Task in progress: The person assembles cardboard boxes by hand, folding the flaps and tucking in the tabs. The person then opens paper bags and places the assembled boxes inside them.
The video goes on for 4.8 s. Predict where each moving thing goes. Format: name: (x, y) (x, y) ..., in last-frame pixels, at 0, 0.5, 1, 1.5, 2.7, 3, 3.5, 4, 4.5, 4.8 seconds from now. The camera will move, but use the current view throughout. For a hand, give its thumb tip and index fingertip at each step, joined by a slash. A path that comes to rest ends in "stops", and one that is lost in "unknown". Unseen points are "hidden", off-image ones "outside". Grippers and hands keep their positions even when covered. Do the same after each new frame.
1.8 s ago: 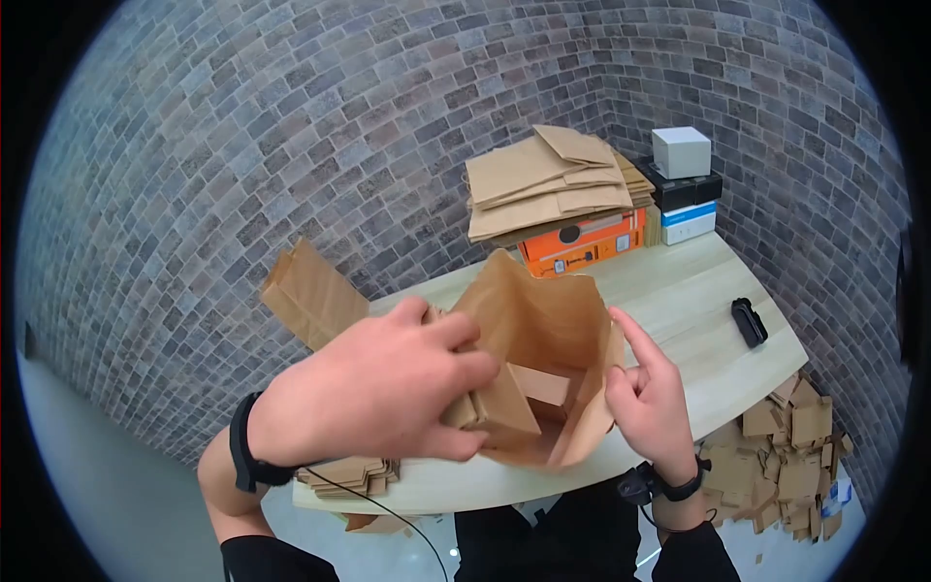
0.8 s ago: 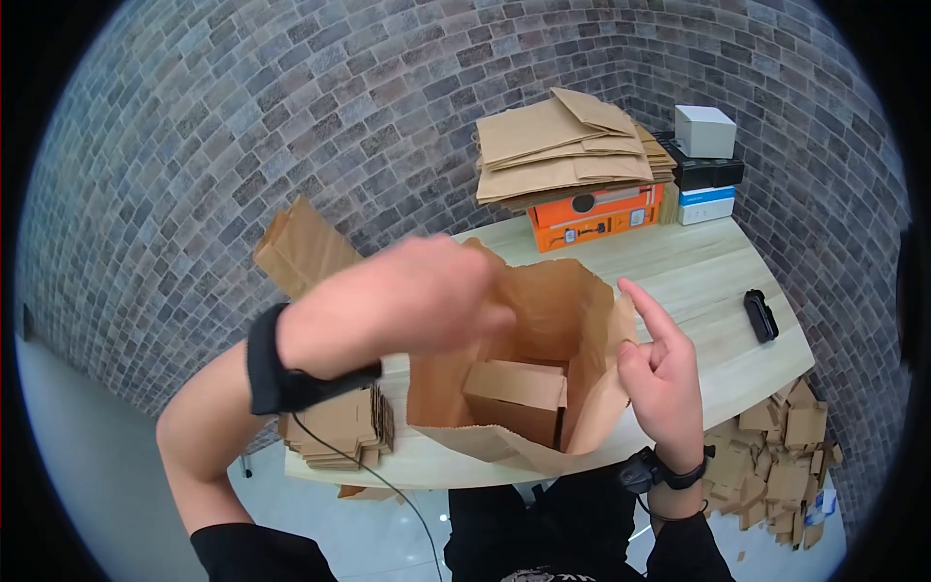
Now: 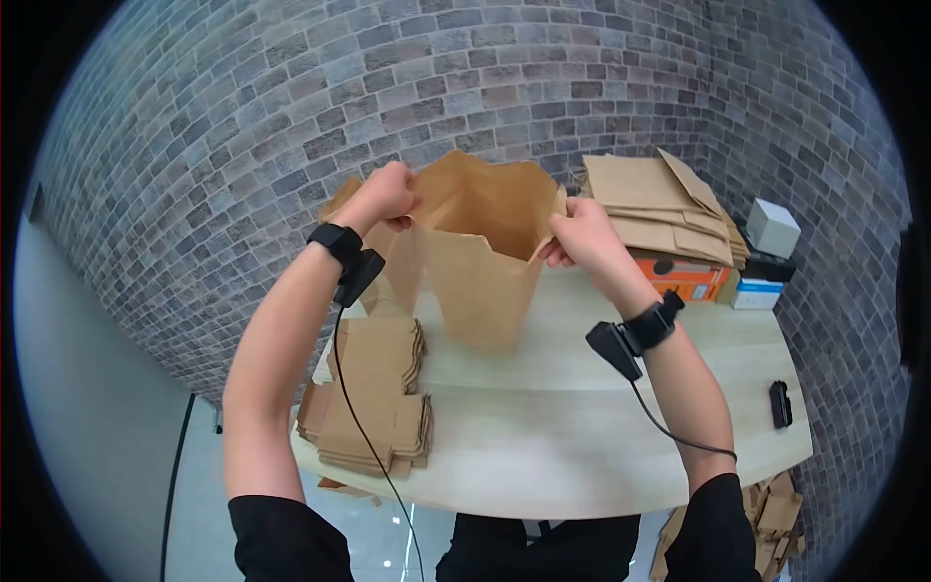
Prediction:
brown paper bag: (486, 255) (440, 254) stops
small folding cardboard box: (371, 390) (371, 390) (367, 400) (380, 392) (555, 391) (566, 381) (573, 370) (580, 375) (588, 400) (582, 405)
left hand: (413, 198)/(411, 200) (366, 180)/(364, 181) (313, 389)/(297, 387) (292, 365)/(295, 341) (516, 401)/(500, 396) (530, 397)/(524, 366) (530, 383)/(526, 350) (556, 393)/(541, 356) (559, 398)/(547, 354) (549, 390)/(549, 360)
right hand: (556, 220)/(543, 223) (474, 180)/(473, 196) (476, 535)/(461, 543) outside (613, 407)/(614, 406) (599, 395)/(604, 375) (602, 390)/(592, 373) (607, 380)/(614, 350) (610, 376)/(608, 371) (617, 370)/(614, 361)

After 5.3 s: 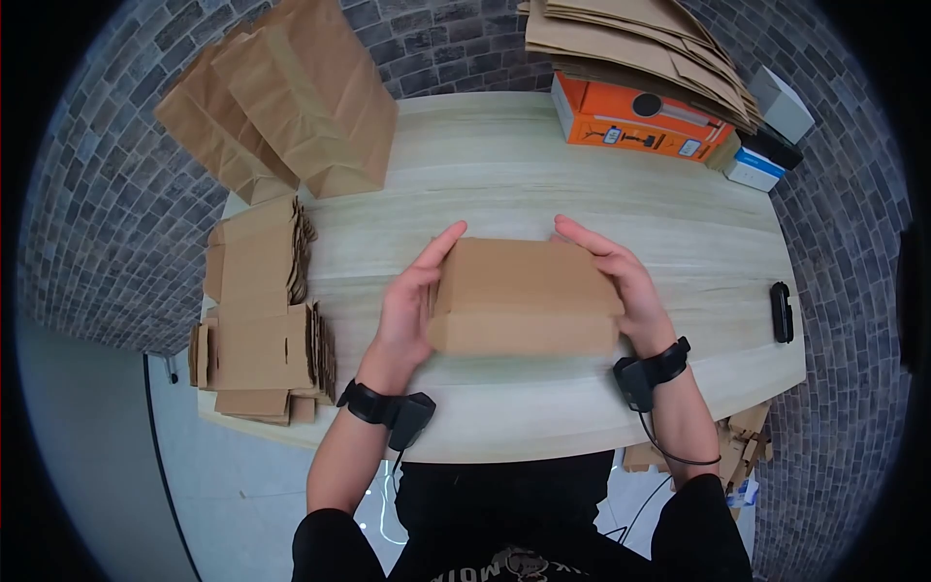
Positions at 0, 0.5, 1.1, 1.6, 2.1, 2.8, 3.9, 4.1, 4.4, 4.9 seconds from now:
small folding cardboard box: (527, 294) (527, 300) (531, 312) (521, 313) (523, 302) (530, 320) (527, 275) (530, 250) (513, 247) (521, 271)
left hand: (440, 280)/(463, 224) (458, 260)/(466, 233) (457, 273)/(467, 239) (482, 298)/(483, 260) (476, 284)/(477, 250) (444, 296)/(482, 242) (431, 253)/(482, 249) (469, 279)/(457, 227) (464, 270)/(414, 211) (450, 259)/(428, 217)
right hand: (602, 259)/(562, 227) (584, 258)/(556, 235) (603, 275)/(560, 242) (589, 249)/(550, 247) (575, 277)/(556, 239) (579, 272)/(548, 249) (557, 302)/(590, 219) (575, 280)/(589, 224) (564, 277)/(595, 204) (581, 274)/(576, 220)

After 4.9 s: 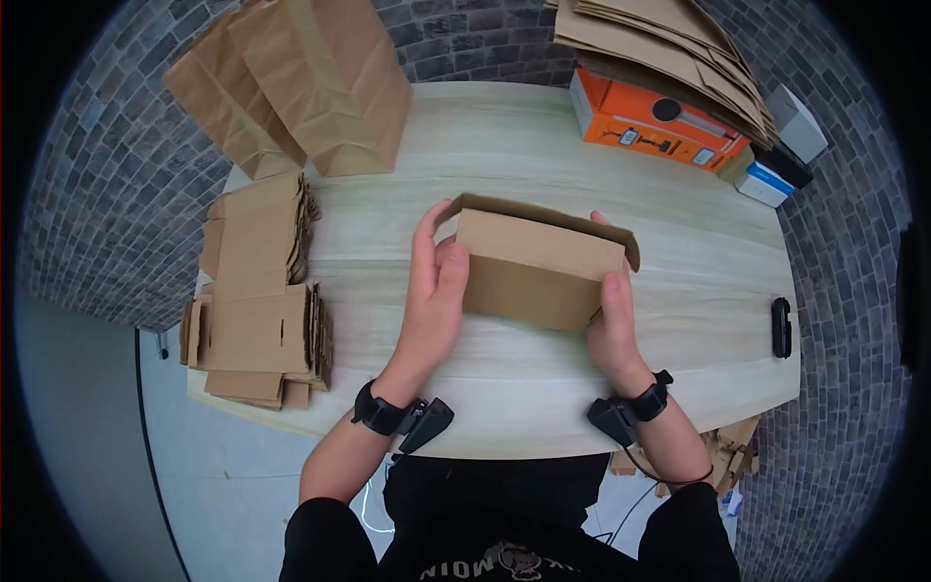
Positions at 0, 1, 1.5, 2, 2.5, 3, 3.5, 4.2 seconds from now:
left hand: (464, 247)/(443, 202) (481, 276)/(484, 222) (482, 268)/(476, 206) (470, 270)/(486, 231) (481, 268)/(472, 202) (495, 274)/(456, 191) (499, 282)/(491, 205) (478, 264)/(472, 239)
right hand: (598, 273)/(593, 218) (607, 279)/(601, 234) (615, 271)/(608, 229) (632, 263)/(603, 230) (625, 258)/(599, 230) (630, 253)/(595, 240) (631, 256)/(596, 250) (586, 289)/(579, 242)

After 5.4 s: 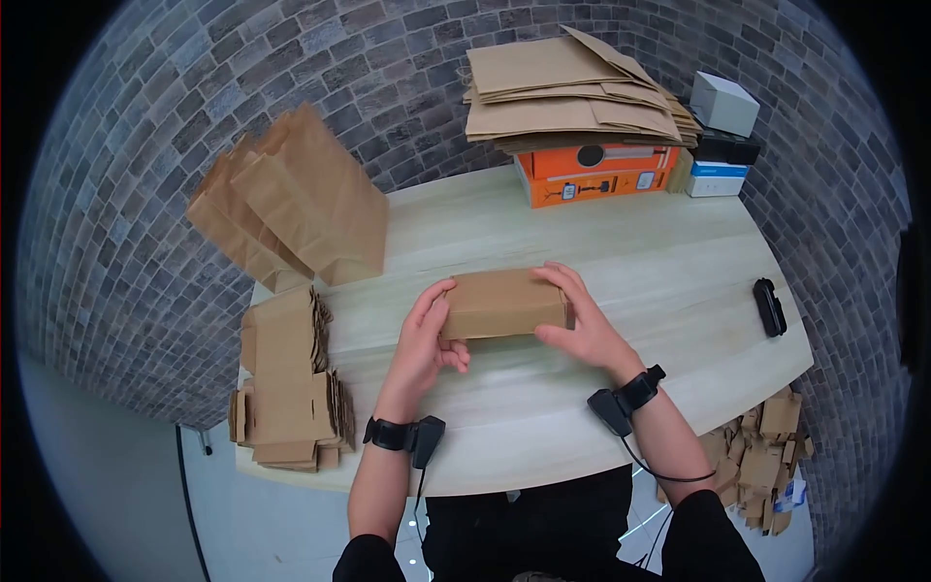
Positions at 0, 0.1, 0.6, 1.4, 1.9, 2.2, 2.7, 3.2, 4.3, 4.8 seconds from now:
small folding cardboard box: (505, 303) (503, 306) (497, 307) (506, 297) (487, 280) (451, 229) (448, 218) stops
larger folding cardboard box: (284, 378) (284, 378) (284, 378) (284, 378) (284, 378) (284, 378) (284, 378) (284, 378) (381, 321) (492, 329)
left hand: (445, 305)/(453, 284) (463, 320)/(463, 292) (470, 323)/(449, 277) (433, 305)/(446, 297) (433, 298)/(435, 299) (416, 253)/(426, 255) (373, 390)/(377, 376) (229, 360)/(229, 364) (283, 273)/(261, 279) (419, 293)/(418, 294)
right hand: (536, 336)/(538, 267) (539, 333)/(538, 265) (535, 323)/(541, 261) (533, 327)/(551, 256) (526, 340)/(565, 246) (545, 302)/(561, 257) (562, 288)/(561, 278) (565, 288)/(559, 283) (530, 343)/(498, 327) (551, 343)/(522, 325)

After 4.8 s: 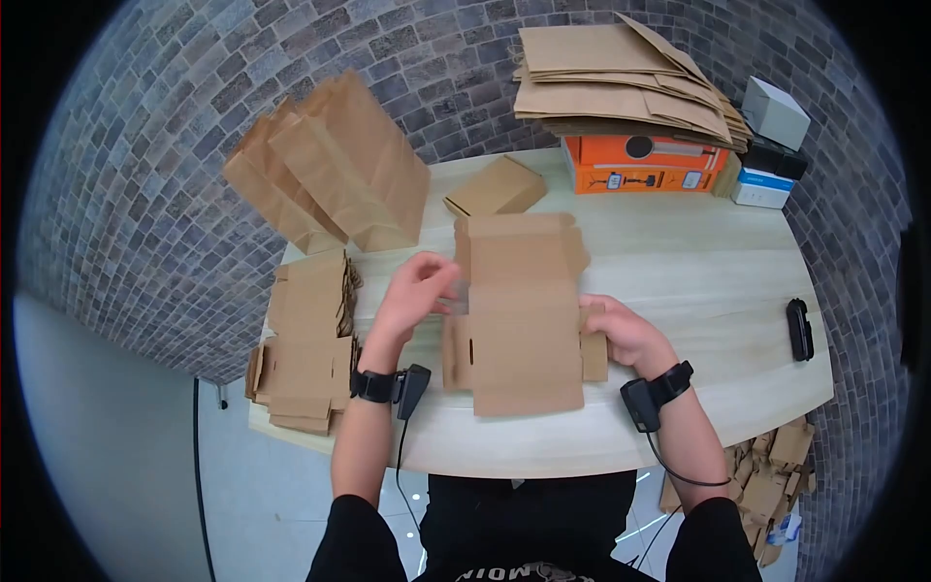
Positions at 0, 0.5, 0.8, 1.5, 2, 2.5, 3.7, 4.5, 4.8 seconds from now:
larger folding cardboard box: (524, 311) (554, 285) (551, 282) (548, 275) (533, 281) (557, 310) (554, 329) (532, 332) (533, 322)
left hand: (453, 266)/(452, 267) (504, 313)/(516, 289) (497, 321)/(505, 284) (509, 302)/(504, 276) (497, 298)/(483, 257) (510, 324)/(472, 255) (473, 293)/(481, 268) (471, 294)/(477, 278) (463, 285)/(484, 273)
right hand: (582, 333)/(554, 311) (599, 302)/(580, 267) (595, 300)/(577, 263) (576, 293)/(574, 264) (584, 319)/(579, 253) (580, 291)/(585, 252) (590, 302)/(572, 254) (553, 331)/(555, 257) (594, 374)/(560, 255)

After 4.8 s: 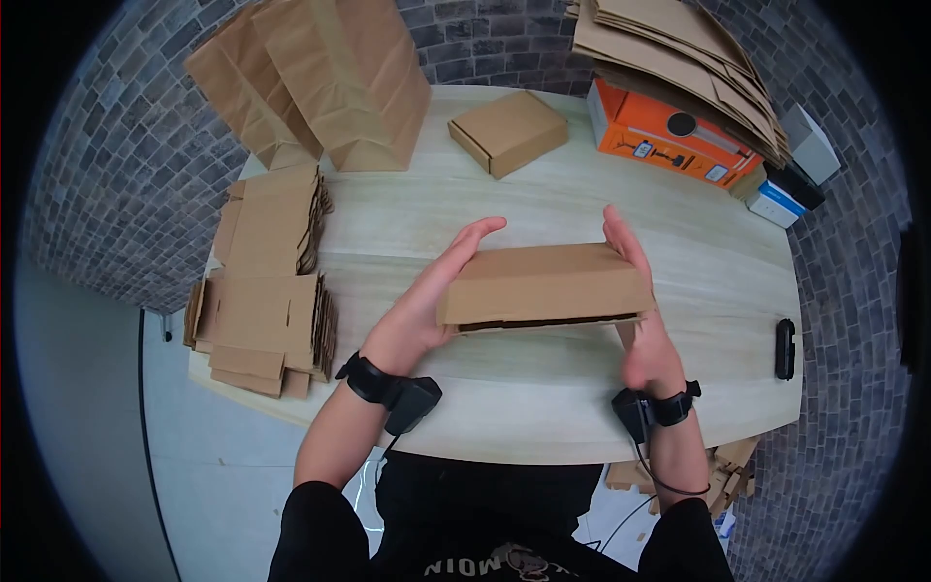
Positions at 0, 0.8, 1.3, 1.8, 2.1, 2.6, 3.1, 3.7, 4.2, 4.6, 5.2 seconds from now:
larger folding cardboard box: (544, 287) (569, 262) (569, 262) (571, 262) (570, 264) (569, 260) (561, 255) (551, 247) (549, 244) (547, 246) (562, 251)
left hand: (478, 231)/(498, 219) (525, 269)/(493, 207) (523, 277)/(500, 208) (520, 277)/(493, 201) (516, 273)/(510, 223) (511, 259)/(506, 209) (501, 261)/(513, 220) (476, 243)/(477, 193) (493, 253)/(477, 221) (503, 276)/(464, 226) (508, 260)/(489, 230)
right hand: (662, 382)/(613, 220) (629, 260)/(627, 218) (626, 262)/(637, 215) (622, 264)/(638, 211) (625, 264)/(627, 223) (645, 256)/(628, 211) (641, 252)/(619, 230) (612, 289)/(604, 241) (615, 287)/(609, 223) (598, 295)/(620, 215) (598, 296)/(626, 215)

